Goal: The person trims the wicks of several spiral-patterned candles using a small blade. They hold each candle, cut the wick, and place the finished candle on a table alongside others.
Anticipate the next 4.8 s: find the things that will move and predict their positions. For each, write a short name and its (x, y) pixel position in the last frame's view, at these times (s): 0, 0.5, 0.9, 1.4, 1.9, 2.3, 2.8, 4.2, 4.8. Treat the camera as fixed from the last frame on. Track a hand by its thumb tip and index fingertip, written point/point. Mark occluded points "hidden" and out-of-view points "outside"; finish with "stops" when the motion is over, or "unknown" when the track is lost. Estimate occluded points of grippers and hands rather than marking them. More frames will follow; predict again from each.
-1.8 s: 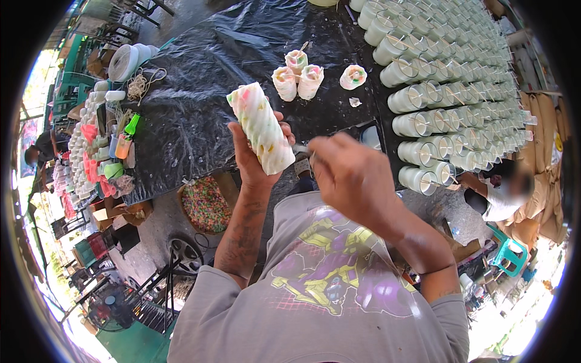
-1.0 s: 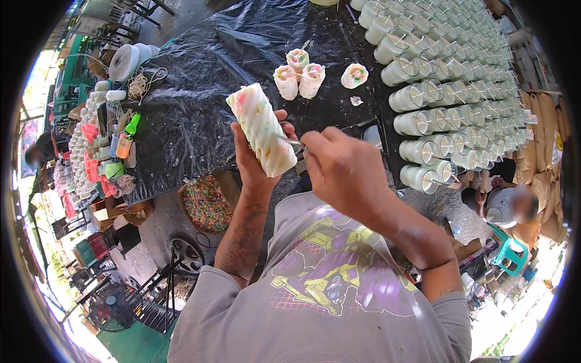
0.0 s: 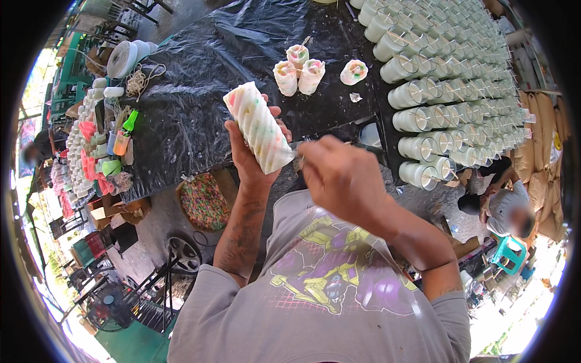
white spiral candle with colored flecks: (259, 127) (257, 127) (255, 125) (255, 124) (253, 121) (259, 117) (340, 94) (347, 96) (347, 96)
white spiral candle with colored flecks: (311, 77) (311, 77) (311, 77) (311, 77) (311, 77) (311, 77) (311, 77) (312, 74) (299, 112)
small dark-handled utility knife: (299, 154) (298, 159) (299, 166) (298, 167) (305, 156) (309, 158) (392, 159) (399, 156) (351, 127)
left hand: (219, 122)/(261, 96) (218, 122)/(258, 95) (216, 122)/(253, 95) (217, 118)/(254, 94) (218, 115)/(251, 91) (225, 116)/(254, 94) (346, 107)/(330, 89) (320, 86)/(298, 82) (278, 109)/(301, 100)
right hand: (308, 165)/(307, 161) (316, 174)/(315, 171) (317, 179)/(317, 176) (309, 175)/(310, 169) (309, 172)/(304, 158) (316, 167)/(314, 154) (386, 161)/(390, 153) (393, 160)/(395, 153) (352, 136)/(348, 126)

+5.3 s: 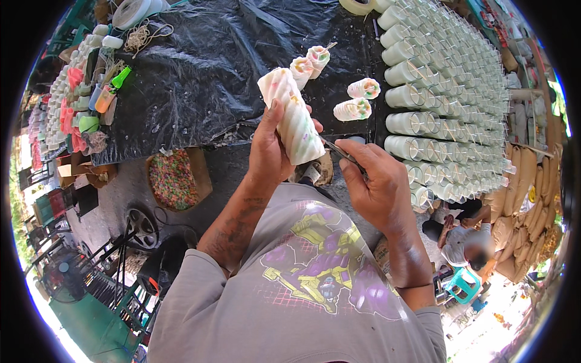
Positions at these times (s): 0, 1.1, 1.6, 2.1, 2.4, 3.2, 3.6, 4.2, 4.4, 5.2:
white spiral candle with colored flecks: (290, 116) (283, 114) (283, 111) (279, 112) (281, 113) (283, 116) (290, 113) stops
small dark-handled utility knife: (343, 153) (321, 148) (310, 175) (319, 153) (313, 163) (319, 140) (325, 134) (320, 140) (324, 140) (310, 125)
left hand: (268, 100)/(298, 97) (261, 98)/(279, 89) (261, 96)/(273, 87) (258, 97)/(266, 89) (259, 98)/(265, 90) (245, 103)/(271, 85) (245, 100)/(274, 82) (243, 100)/(271, 83) stops
right hand: (346, 164)/(341, 144) (334, 164)/(329, 151) (330, 180)/(321, 165) (334, 171)/(328, 155) (330, 174)/(326, 160) (328, 153)/(326, 144) (332, 147)/(333, 143) (331, 158)/(332, 154) (333, 156)/(335, 151) (327, 149)/(327, 143)

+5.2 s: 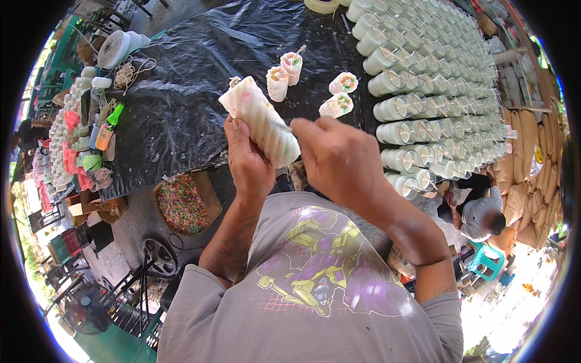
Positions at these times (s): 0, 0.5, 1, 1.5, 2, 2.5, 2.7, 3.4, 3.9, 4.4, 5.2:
white spiral candle with colored flecks: (260, 123) (260, 124) (259, 126) (260, 130) (262, 130) (263, 129) (264, 128) (285, 141) (289, 139) (285, 132) (276, 131)
small dark-handled utility knife: (287, 129) (283, 137) (278, 145) (282, 139) (271, 124) (269, 122) (272, 117) (322, 119) (304, 133) (299, 156) (308, 143)
left hand: (228, 121)/(247, 100) (234, 122)/(246, 103) (234, 124)/(245, 105) (238, 128)/(244, 109) (247, 130)/(247, 110) (251, 128)/(249, 109) (253, 127)/(250, 107) (288, 125)/(286, 113) (269, 127)/(281, 111) (267, 122)/(274, 106) (266, 115)/(261, 111)
right hand: (308, 148)/(306, 142) (302, 142)/(293, 132) (301, 150)/(296, 143) (300, 146)/(291, 132) (288, 135)/(278, 116) (285, 135)/(281, 119) (290, 133)/(279, 116) (321, 126)/(315, 109) (314, 145)/(310, 133) (312, 159)/(307, 152) (319, 158)/(314, 146)

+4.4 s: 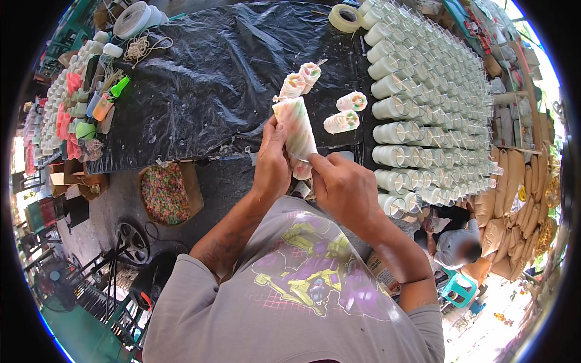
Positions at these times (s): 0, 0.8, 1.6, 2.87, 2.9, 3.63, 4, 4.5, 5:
white spiral candle with colored flecks: (296, 137) (287, 135) (271, 132) (261, 128) (261, 128) (279, 125) (287, 139) stops
small dark-handled utility knife: (308, 162) (317, 150) (320, 156) (312, 163) (313, 161) (328, 136) (324, 110) (334, 106) (330, 114)
left hand: (282, 123)/(289, 110) (282, 117)/(274, 113) (272, 110)/(263, 108) (259, 107)/(252, 102) (258, 106)/(251, 102) (251, 105)/(281, 97) (266, 114)/(288, 104) (273, 119)/(287, 104) (279, 119)/(288, 103)
right hand: (319, 166)/(316, 159) (325, 166)/(322, 154) (324, 167)/(325, 165) (322, 173)/(322, 169) (321, 171)/(321, 166) (325, 145)/(327, 136) (327, 119)/(331, 113) (333, 119)/(337, 112) (331, 122)/(337, 121)

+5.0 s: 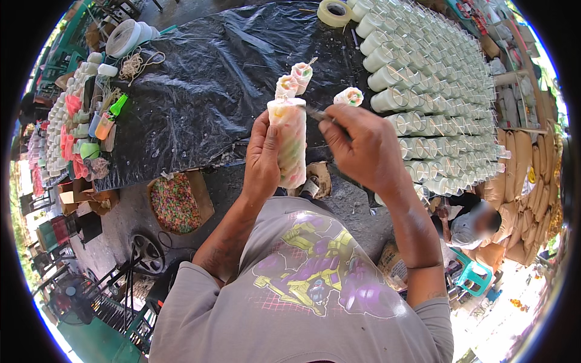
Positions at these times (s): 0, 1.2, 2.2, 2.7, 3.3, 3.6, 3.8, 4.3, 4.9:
white spiral candle with colored flecks: (288, 143) (289, 142) (289, 139) (289, 130) (309, 130) (318, 135) (318, 135) (334, 131) (309, 100)
white spiral candle with colored flecks: (286, 88) (286, 88) (286, 88) (286, 88) (286, 88) (286, 88) (286, 88) (286, 88) (268, 103)
small dark-handled utility knife: (321, 115) (320, 114) (325, 109) (316, 125) (342, 126) (354, 133) (356, 136) (355, 132) (317, 107)
left hand: (272, 125)/(281, 107) (285, 130)/(275, 107) (298, 132)/(276, 109) (302, 135)/(275, 109) (321, 148)/(291, 108) (311, 166)/(304, 139) (310, 169)/(302, 137) (293, 115)/(269, 88) (271, 118)/(255, 101)
right hand: (323, 123)/(329, 122) (322, 125)/(329, 122) (323, 119)/(332, 121) (319, 127)/(329, 129) (314, 129)/(314, 122) (341, 122)/(333, 120) (346, 126)/(336, 121) (328, 135)/(342, 120) (295, 105)/(319, 95)

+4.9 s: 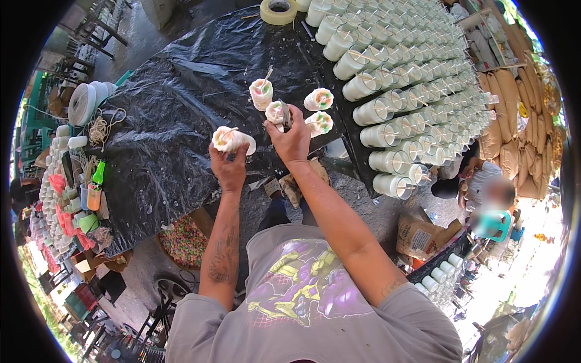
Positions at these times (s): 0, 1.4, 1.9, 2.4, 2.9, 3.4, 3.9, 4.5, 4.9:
white spiral candle with colored flecks: (233, 142) (242, 133) (223, 152) (216, 179) (225, 193) (232, 237) (242, 261) (247, 260) (248, 260)
small dark-handled utility knife: (288, 118) (285, 114) (285, 130) (248, 153) (261, 170) (280, 173) (290, 191) (291, 185) (294, 186)
left hand: (245, 143)/(224, 132) (254, 130)/(245, 113) (217, 135)/(235, 128) (212, 155)/(222, 137) (215, 160)/(228, 140) (258, 181)/(251, 148) (289, 207)/(264, 155) (292, 208)/(271, 158) (296, 217)/(274, 160)
right hand: (264, 123)/(285, 105) (266, 129)/(285, 104) (277, 139)/(284, 128) (256, 165)/(257, 160) (267, 177)/(263, 167) (288, 179)/(287, 166) (299, 193)/(302, 183) (299, 187)/(300, 175) (301, 185)/(305, 180)

